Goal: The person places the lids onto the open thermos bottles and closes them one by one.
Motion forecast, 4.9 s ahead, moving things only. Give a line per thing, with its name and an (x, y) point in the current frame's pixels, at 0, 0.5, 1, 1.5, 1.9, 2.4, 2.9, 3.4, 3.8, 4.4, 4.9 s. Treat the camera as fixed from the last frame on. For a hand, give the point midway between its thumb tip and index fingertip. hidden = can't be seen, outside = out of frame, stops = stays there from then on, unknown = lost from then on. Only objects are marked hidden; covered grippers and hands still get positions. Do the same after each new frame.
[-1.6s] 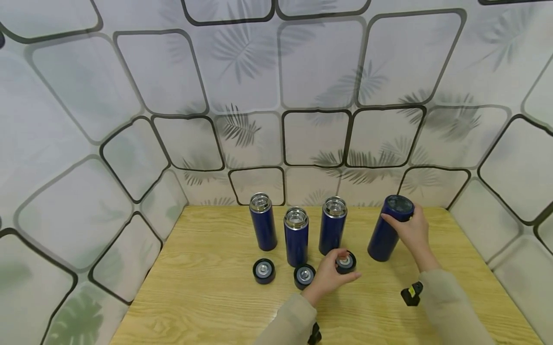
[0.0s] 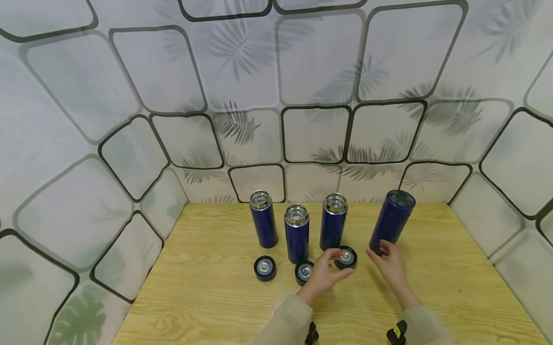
blue thermos bottle: (333, 223) (333, 223) (333, 223) (333, 223) (333, 223) (333, 223) (333, 223) (333, 222) (333, 223) (336, 228) (343, 243)
blue and black thermos lid: (346, 258) (346, 258) (345, 257) (345, 257) (349, 257) (364, 256) (370, 261) (373, 262) (374, 263) (378, 260) (385, 251)
left hand: (346, 259) (345, 259) (343, 258) (342, 258) (341, 258) (341, 252) (333, 237) (331, 221) (333, 216) (337, 219) (344, 234)
right hand: (374, 245) (352, 250) (347, 257) (345, 257) (349, 257) (363, 253) (372, 258) (374, 260) (377, 261) (380, 258) (389, 246)

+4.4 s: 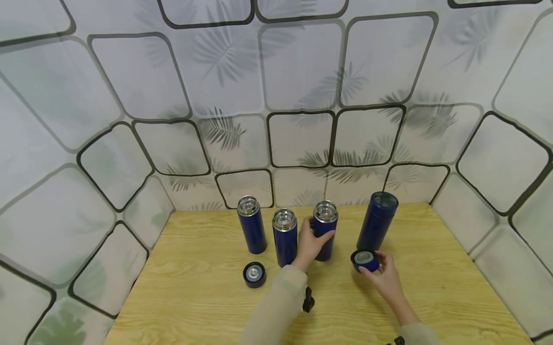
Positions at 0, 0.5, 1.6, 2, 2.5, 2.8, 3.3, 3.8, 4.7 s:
blue thermos bottle: (324, 231) (331, 245) (342, 261) (341, 262) stops
blue and black thermos lid: (365, 261) (371, 252) (369, 233) (356, 231) (349, 235) stops
left hand: (324, 222) (332, 237) (342, 253) stops
right hand: (367, 259) (376, 247) (369, 228) (359, 230) (345, 231) stops

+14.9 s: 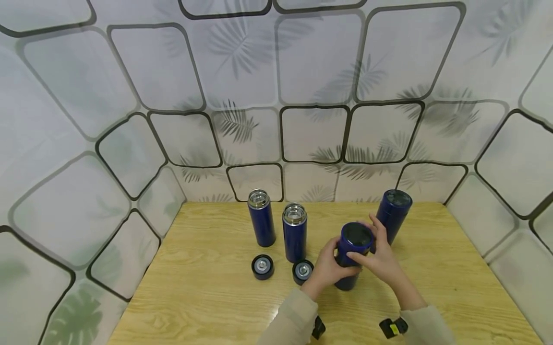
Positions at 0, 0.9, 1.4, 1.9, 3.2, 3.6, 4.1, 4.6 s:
blue thermos bottle: (348, 264) (359, 229) (359, 222) (352, 222) stops
blue and black thermos lid: (357, 237) (359, 208) (358, 202) stops
left hand: (354, 250) (356, 224) (355, 218) (339, 231) (286, 255) (284, 242) (291, 225) (296, 221)
right hand: (360, 233) (375, 251) (373, 254) (365, 256) (312, 261) (306, 269) (304, 272) (311, 271)

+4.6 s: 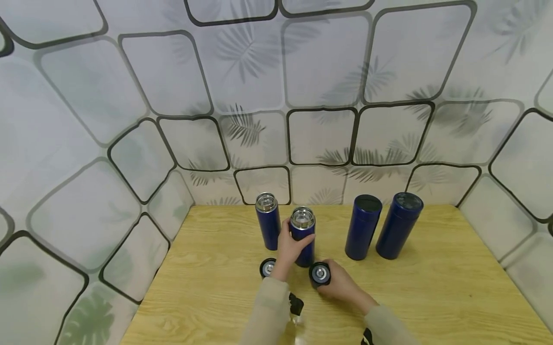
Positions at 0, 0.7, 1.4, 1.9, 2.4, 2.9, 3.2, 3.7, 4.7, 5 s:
blue thermos bottle: (302, 238) (319, 254) (324, 263) (324, 267) (325, 267) (324, 267) (325, 267) (325, 267) (326, 269) (328, 270)
blue and black thermos lid: (320, 274) (349, 244) (333, 235) (325, 240) (325, 240) (325, 240) (326, 240) (326, 241) (328, 244) (330, 243)
left hand: (304, 225) (320, 242) (327, 251) (328, 251) (327, 251) (327, 251) (326, 251) (327, 251) stops
right hand: (320, 274) (346, 243) (332, 230) (322, 237) (325, 236) (328, 234) (328, 235) (329, 235) (326, 242) (326, 241)

